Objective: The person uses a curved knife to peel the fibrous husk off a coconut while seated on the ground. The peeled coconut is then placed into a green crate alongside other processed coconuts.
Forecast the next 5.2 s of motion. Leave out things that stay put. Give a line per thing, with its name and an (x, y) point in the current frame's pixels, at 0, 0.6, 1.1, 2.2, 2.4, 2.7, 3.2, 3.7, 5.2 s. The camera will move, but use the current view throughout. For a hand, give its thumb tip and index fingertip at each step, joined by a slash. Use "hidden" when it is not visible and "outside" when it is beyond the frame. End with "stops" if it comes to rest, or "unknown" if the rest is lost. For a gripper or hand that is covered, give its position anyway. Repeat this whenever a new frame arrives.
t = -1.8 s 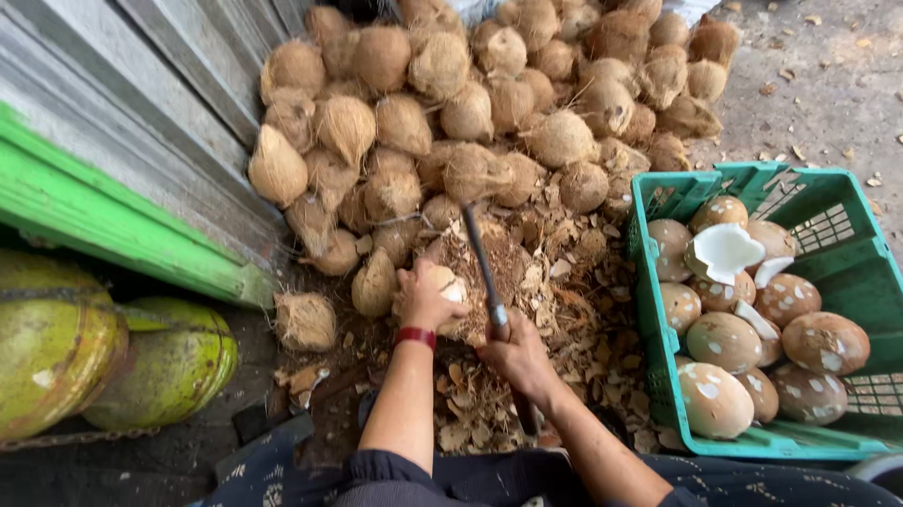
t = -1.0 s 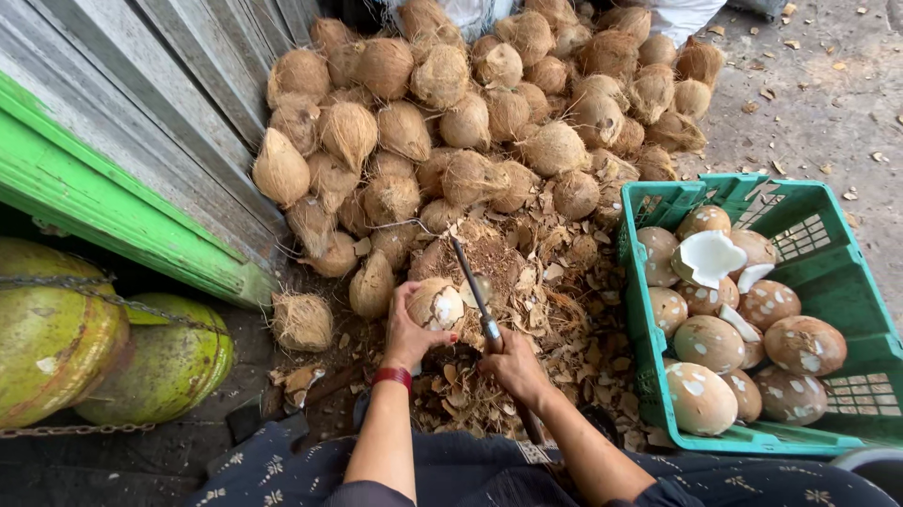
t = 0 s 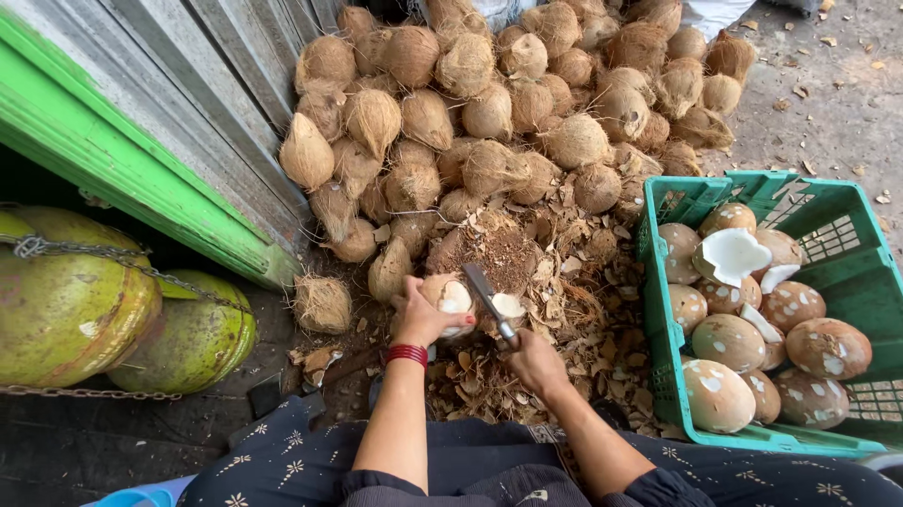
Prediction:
partly shelled coconut: (447, 300) (455, 298) (458, 316) (460, 307) (463, 304) (465, 306) (469, 294) (473, 307) (465, 314)
long knife with wooden handle: (504, 325) (519, 310) (495, 335) (503, 324) (499, 336) (505, 330) (514, 324) (516, 336) (518, 336)
left hand: (468, 322)/(418, 283) (479, 329)/(441, 277) (476, 341)/(458, 289) (477, 336)/(447, 280) (481, 334)/(456, 282) (481, 332)/(456, 277) (490, 333)/(465, 276) (486, 332)/(464, 285) (483, 340)/(467, 281)
right hand: (516, 350)/(509, 351) (511, 350)/(515, 346) (502, 376)/(500, 374) (507, 362)/(507, 354) (508, 366)/(498, 357) (506, 374)/(513, 365) (510, 369)/(513, 352) (512, 366)/(512, 359) (512, 368)/(511, 363)

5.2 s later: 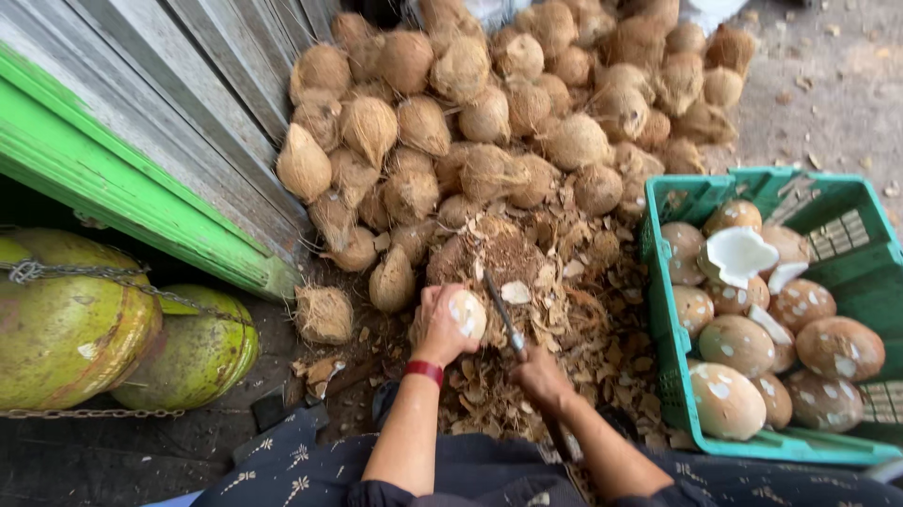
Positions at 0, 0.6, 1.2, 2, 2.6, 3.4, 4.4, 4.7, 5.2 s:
long knife with wooden handle: (514, 338) (503, 325) (500, 341) (512, 320) (509, 308) (500, 331) (492, 332) (521, 324) (517, 309)
left hand: (479, 342)/(462, 284) (475, 338)/(457, 275) (468, 343)/(456, 288) (473, 339)/(461, 287) (477, 335)/(457, 281) (486, 320)/(430, 282) (477, 330)/(437, 284) (484, 332)/(449, 283) (483, 334)/(451, 288)
right hand: (508, 371)/(507, 365) (507, 367)/(506, 357) (505, 376)/(503, 372) (510, 349)/(510, 349) (507, 351)/(513, 348) (507, 362)/(502, 358) (498, 373)/(499, 368) (508, 361)/(507, 354) (501, 348)/(507, 348)

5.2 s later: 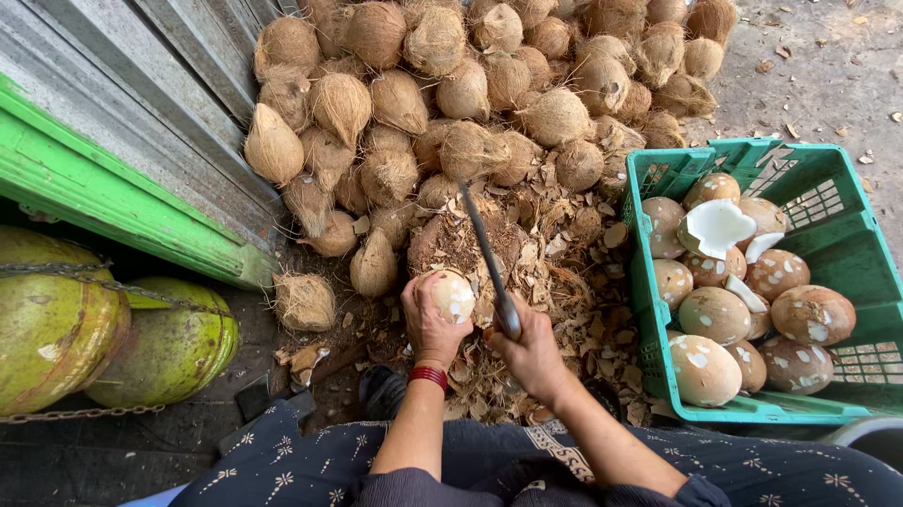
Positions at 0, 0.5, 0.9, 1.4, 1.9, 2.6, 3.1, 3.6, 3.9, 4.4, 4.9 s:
partly shelled coconut: (447, 299) (437, 305) (466, 301) (453, 290) (450, 305) (448, 300) (453, 290) (436, 295) (443, 285) (448, 300) (442, 297)
long knife with wooden handle: (504, 301) (501, 317) (507, 322) (503, 323) (494, 320) (491, 334) (498, 317) (494, 333) (479, 306) (492, 312) (487, 322)
left hand: (472, 327)/(437, 283) (453, 331)/(431, 272) (481, 328)/(455, 273) (474, 319)/(451, 268) (476, 319)/(433, 281) (477, 322)/(446, 270) (472, 322)/(447, 267) (458, 323)/(428, 267) (467, 316)/(432, 267) stops
right hand: (489, 341)/(495, 341) (503, 356)/(507, 348) (493, 355)/(491, 351) (499, 359)/(494, 350) (493, 353)/(490, 338) (491, 359)/(488, 348) (493, 344)/(488, 342) (500, 370)/(500, 363) (492, 348)/(492, 346) (491, 355)/(493, 344) (485, 368)/(487, 361)

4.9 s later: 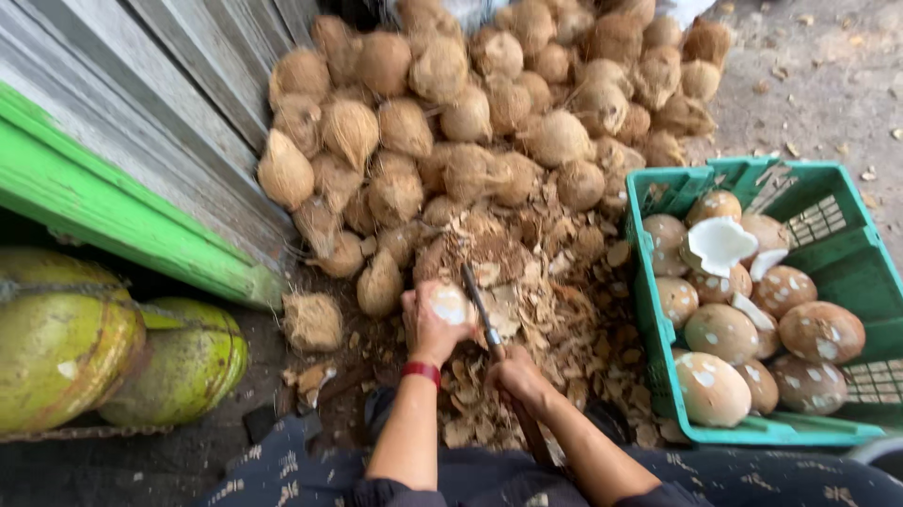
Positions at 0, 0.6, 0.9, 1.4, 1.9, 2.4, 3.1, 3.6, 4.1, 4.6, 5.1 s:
partly shelled coconut: (447, 308) (450, 301) (450, 322) (448, 300) (451, 305) (453, 310) (460, 295) (459, 296) (453, 303) (451, 295) (448, 303)
long knife with wooden handle: (491, 334) (498, 337) (493, 333) (508, 332) (498, 321) (494, 334) (494, 317) (493, 310) (516, 318) (497, 322) (499, 340)
left hand: (474, 329)/(438, 283) (477, 329)/(444, 281) (474, 327)/(436, 281) (470, 334)/(442, 283) (475, 327)/(453, 279) (476, 318)/(444, 270) (485, 324)/(457, 268) (479, 325)/(451, 273) (472, 323)/(452, 272) (472, 322)/(450, 271) (466, 321)/(439, 271)
right hand: (489, 379)/(491, 372) (498, 385)/(501, 371) (496, 372)/(499, 360) (507, 381)/(505, 369) (498, 362)/(501, 354) (500, 366)/(491, 343) (498, 357)/(504, 352) (499, 353)/(504, 349) (512, 354)/(518, 349) (493, 366)/(497, 353) (492, 378)/(494, 367)

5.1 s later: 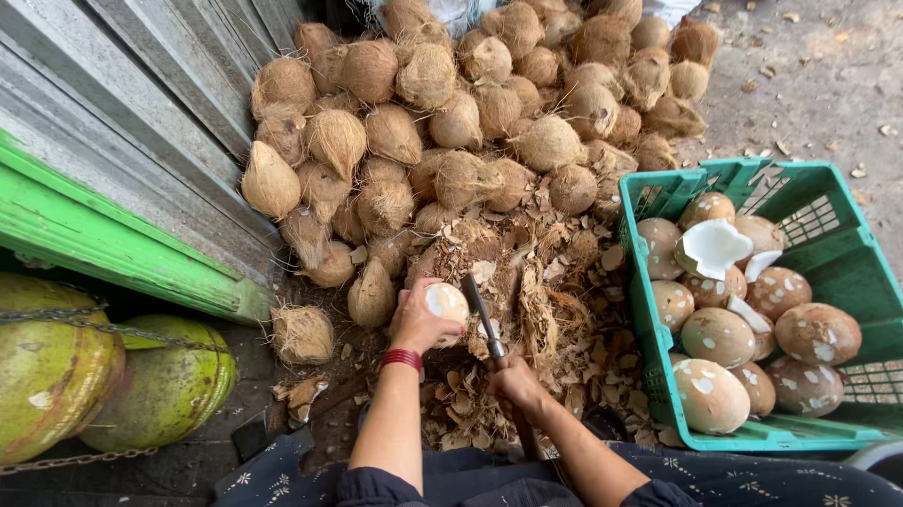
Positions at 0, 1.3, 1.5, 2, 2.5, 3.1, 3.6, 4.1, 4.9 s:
long knife with wooden handle: (495, 346) (504, 314) (503, 340) (526, 330) (498, 309) (513, 328) (512, 332) (497, 345) (504, 326)
left hand: (462, 327)/(434, 276) (474, 340)/(455, 287) (471, 343)/(456, 288) (471, 348)/(453, 295) (469, 332)/(428, 294) (472, 338)/(432, 274) (478, 343)/(451, 285) (462, 345)/(446, 285) (468, 331)/(440, 289)
right hand: (488, 385)/(491, 374) (505, 359)/(508, 355) (500, 372)/(498, 363) (502, 347)/(515, 353) (495, 354)/(499, 346) (508, 367)/(512, 362) (517, 375)/(517, 367) (494, 378)/(494, 373) (505, 367)/(507, 362)

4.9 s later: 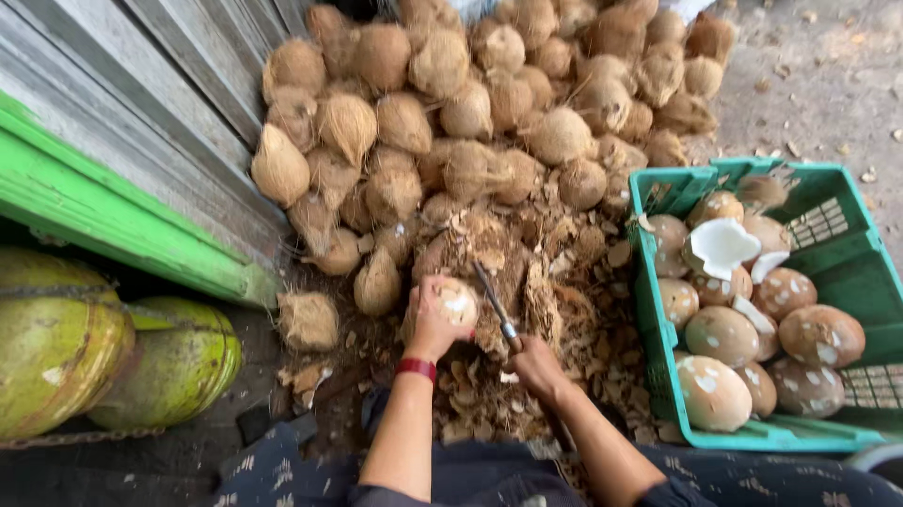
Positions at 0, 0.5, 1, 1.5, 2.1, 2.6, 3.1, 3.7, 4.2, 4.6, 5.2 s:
partly shelled coconut: (450, 304) (450, 316) (447, 317) (448, 311) (459, 327) (444, 313) (450, 319) (441, 325) (440, 326) (437, 312) (435, 313)
long knife with wooden handle: (508, 328) (506, 341) (508, 347) (512, 343) (497, 356) (501, 351) (491, 334) (482, 338) (488, 337) (499, 335) (501, 348)
left hand: (472, 334)/(444, 291) (469, 334)/(439, 286) (467, 337)/(442, 291) (467, 340)/(444, 289) (478, 330)/(450, 280) (464, 328)/(437, 281) (467, 346)/(440, 290) (457, 355)/(437, 294) (457, 344)/(426, 288) (458, 346)/(429, 293) (458, 349)/(437, 292)
right hand: (508, 370)/(510, 364) (502, 368)/(501, 361) (507, 373)/(501, 369) (508, 376)/(500, 367) (495, 382)/(501, 378) (505, 380)/(504, 372) (490, 377)/(497, 369) (492, 377)/(491, 366) (489, 371)/(494, 364) (501, 378)/(500, 371) (513, 379)/(503, 368)

